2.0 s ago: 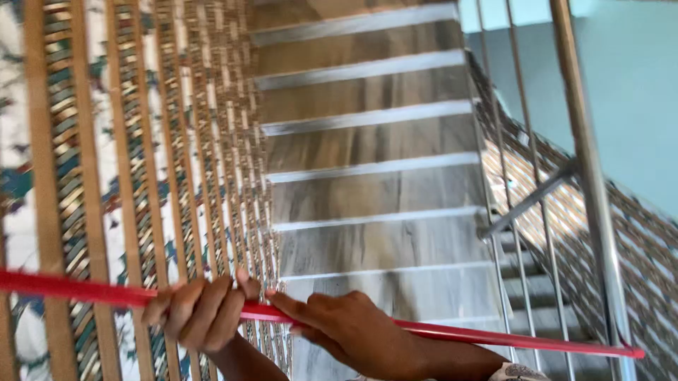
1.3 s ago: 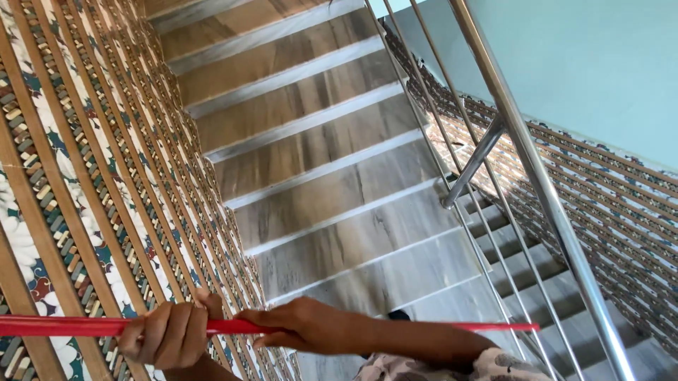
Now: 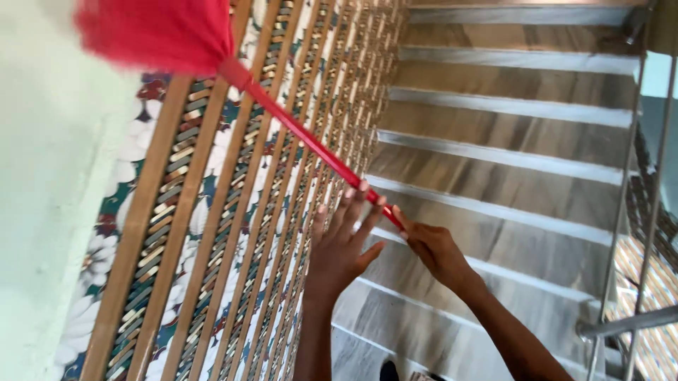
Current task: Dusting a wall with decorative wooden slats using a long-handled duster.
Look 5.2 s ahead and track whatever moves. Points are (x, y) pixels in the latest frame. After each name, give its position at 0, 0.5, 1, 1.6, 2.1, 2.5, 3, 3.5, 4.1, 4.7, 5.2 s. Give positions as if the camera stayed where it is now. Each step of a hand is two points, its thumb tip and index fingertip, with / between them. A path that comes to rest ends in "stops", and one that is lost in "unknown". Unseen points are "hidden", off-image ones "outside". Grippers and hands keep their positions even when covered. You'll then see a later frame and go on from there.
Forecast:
red long-handled duster: (376, 199) (353, 271) (372, 162) (351, 258) (356, 277) (375, 247) (347, 256) (342, 271) (338, 268) (350, 255) (378, 211)
left hand: (385, 243)/(378, 199) (355, 243)/(343, 256) (395, 208)/(390, 172) (372, 225)/(365, 228) (356, 247)/(344, 258) (375, 223)/(363, 227) (338, 227)/(326, 240) (341, 232)/(329, 252) (331, 231)/(326, 257) (383, 316)/(351, 297) (385, 291)/(383, 300)
right hand: (404, 240)/(397, 209) (382, 294)/(366, 266) (394, 198)/(393, 169) (389, 283)/(377, 253) (385, 309)/(372, 273) (391, 275)/(384, 238) (385, 288)/(374, 257) (376, 292)/(358, 283) (362, 308)/(357, 268) (360, 272)/(354, 266) (375, 239)/(366, 233)

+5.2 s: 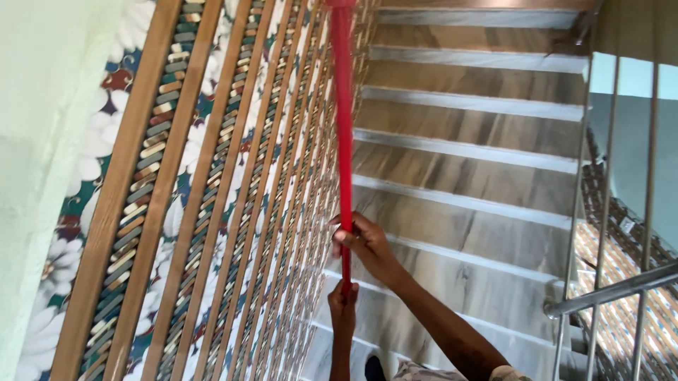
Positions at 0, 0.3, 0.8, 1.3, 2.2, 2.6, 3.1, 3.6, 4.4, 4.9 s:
red long-handled duster: (345, 206) (356, 214) (381, 219) (336, 260) (365, 292) (390, 293) (364, 294) (382, 293) (377, 282) (326, 288)
left hand: (356, 285)/(355, 293) (343, 283)/(337, 301) (350, 321)/(335, 328) (351, 305)/(331, 319) (371, 298)/(355, 313) (382, 307)/(361, 321) (370, 300)/(353, 319) (374, 309)/(356, 327) (361, 295)/(363, 317) (320, 316)/(337, 307)
right hand: (340, 233)/(332, 228) (349, 216)/(342, 213) (411, 155)/(397, 154) (343, 239)/(337, 231) (383, 250)/(380, 237) (476, 208)/(480, 202) (383, 276)/(383, 273) (429, 222)/(438, 208) (410, 204)/(401, 213) (323, 103)/(346, 67)

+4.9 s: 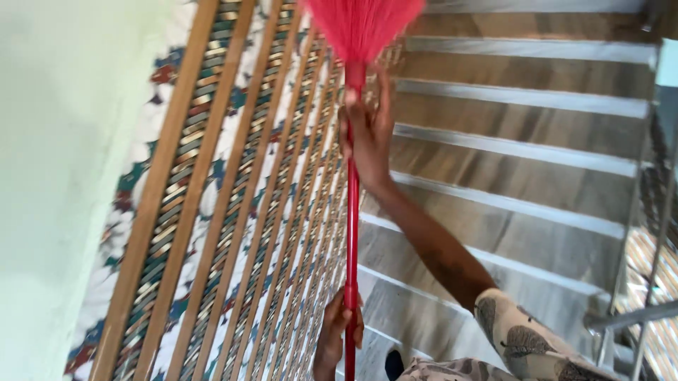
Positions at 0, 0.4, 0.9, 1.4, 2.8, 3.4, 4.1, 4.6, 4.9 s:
red long-handled duster: (351, 277) (293, 260) (356, 225) (374, 234) (374, 252) (323, 238) (347, 185) (325, 192) (293, 234)
left hand: (345, 304)/(361, 297) (303, 273)/(320, 278) (360, 234)/(368, 219) (378, 234)/(386, 222) (362, 216)/(361, 224) (250, 184)/(223, 173) (363, 192)/(349, 157) (345, 225)/(334, 206) (297, 250)/(273, 237)
right hand: (352, 99)/(376, 63) (249, 180)/(246, 122) (331, 191)/(321, 184) (350, 183)/(336, 167) (386, 271)/(376, 264) (349, 265)/(333, 232) (369, 208)/(361, 199) (328, 211)/(316, 192) (303, 243)/(286, 221)

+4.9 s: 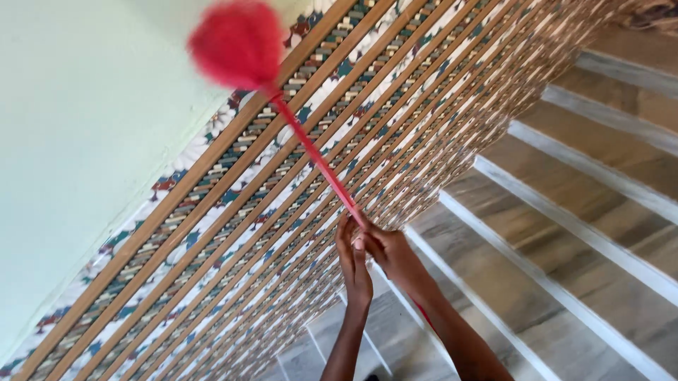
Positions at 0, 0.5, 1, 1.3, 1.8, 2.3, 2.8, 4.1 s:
red long-handled duster: (362, 224) (358, 220) (365, 224) (359, 232) (356, 232) (380, 227) (359, 238) (392, 199)
left hand: (361, 242)/(345, 217) (350, 224)/(365, 235) (354, 212)/(362, 213) (342, 210)/(348, 211) (339, 223)/(352, 213) (369, 252)/(362, 232) (364, 244)/(359, 232) (389, 250)/(358, 223)
right hand: (366, 236)/(363, 209) (361, 242)/(356, 203) (367, 252)/(373, 219) (361, 261)/(373, 233) (362, 256)/(360, 219) (384, 245)/(384, 213) (374, 261)/(367, 253) (389, 211)/(387, 193)

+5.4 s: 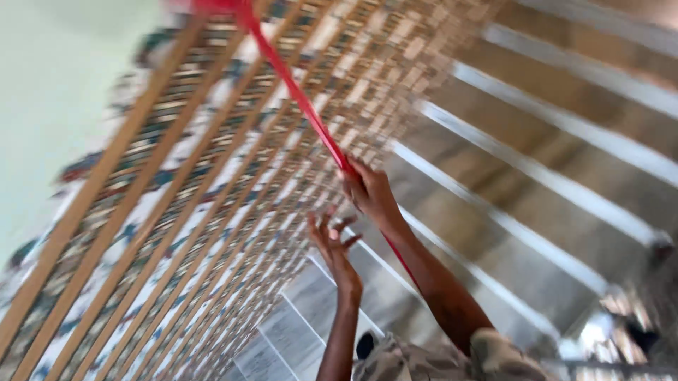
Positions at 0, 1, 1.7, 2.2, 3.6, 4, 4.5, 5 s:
red long-handled duster: (345, 167) (398, 240) (329, 242) (292, 254) (379, 139) (334, 197) (296, 228) (357, 165)
left hand: (333, 230)/(313, 211) (382, 210)/(382, 208) (336, 234)/(319, 209) (296, 250)/(292, 229) (284, 248)/(265, 233) (313, 210)/(307, 186) (205, 203)/(218, 188) (330, 199)/(307, 172)
right hand: (341, 175)/(341, 153) (390, 257)/(396, 231) (333, 265)/(331, 256) (303, 271)/(287, 253) (359, 122)/(373, 92) (327, 205)/(331, 177) (326, 253)/(305, 221) (363, 190)/(362, 158)

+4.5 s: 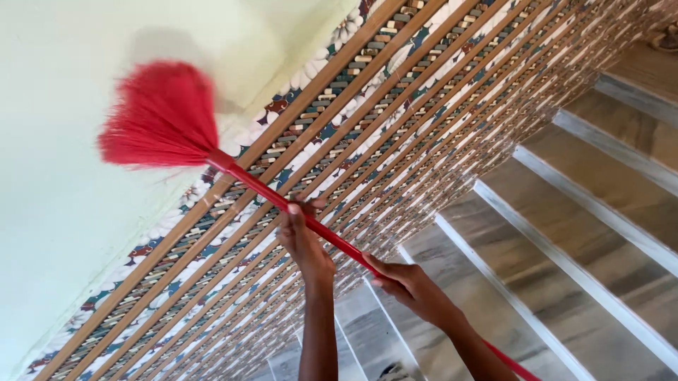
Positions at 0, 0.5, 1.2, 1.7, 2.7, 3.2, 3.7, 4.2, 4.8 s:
red long-handled duster: (355, 254) (424, 214) (335, 277) (428, 224) (465, 199) (415, 237) (424, 244) (434, 237) (500, 195)
left hand: (287, 208)/(300, 199) (394, 237)/(377, 207) (336, 270)/(301, 266) (432, 249)/(405, 212) (446, 239)/(437, 211) (421, 240)/(412, 217) (420, 241)/(427, 231) (435, 236)/(433, 227) (482, 241)/(461, 202)
right hand: (374, 286)/(364, 251) (423, 239)/(429, 209) (364, 305)/(351, 279) (427, 238)/(435, 208) (451, 210)/(451, 198) (429, 266)/(426, 253) (438, 272)/(430, 243) (442, 274)/(447, 246) (492, 214)/(511, 185)

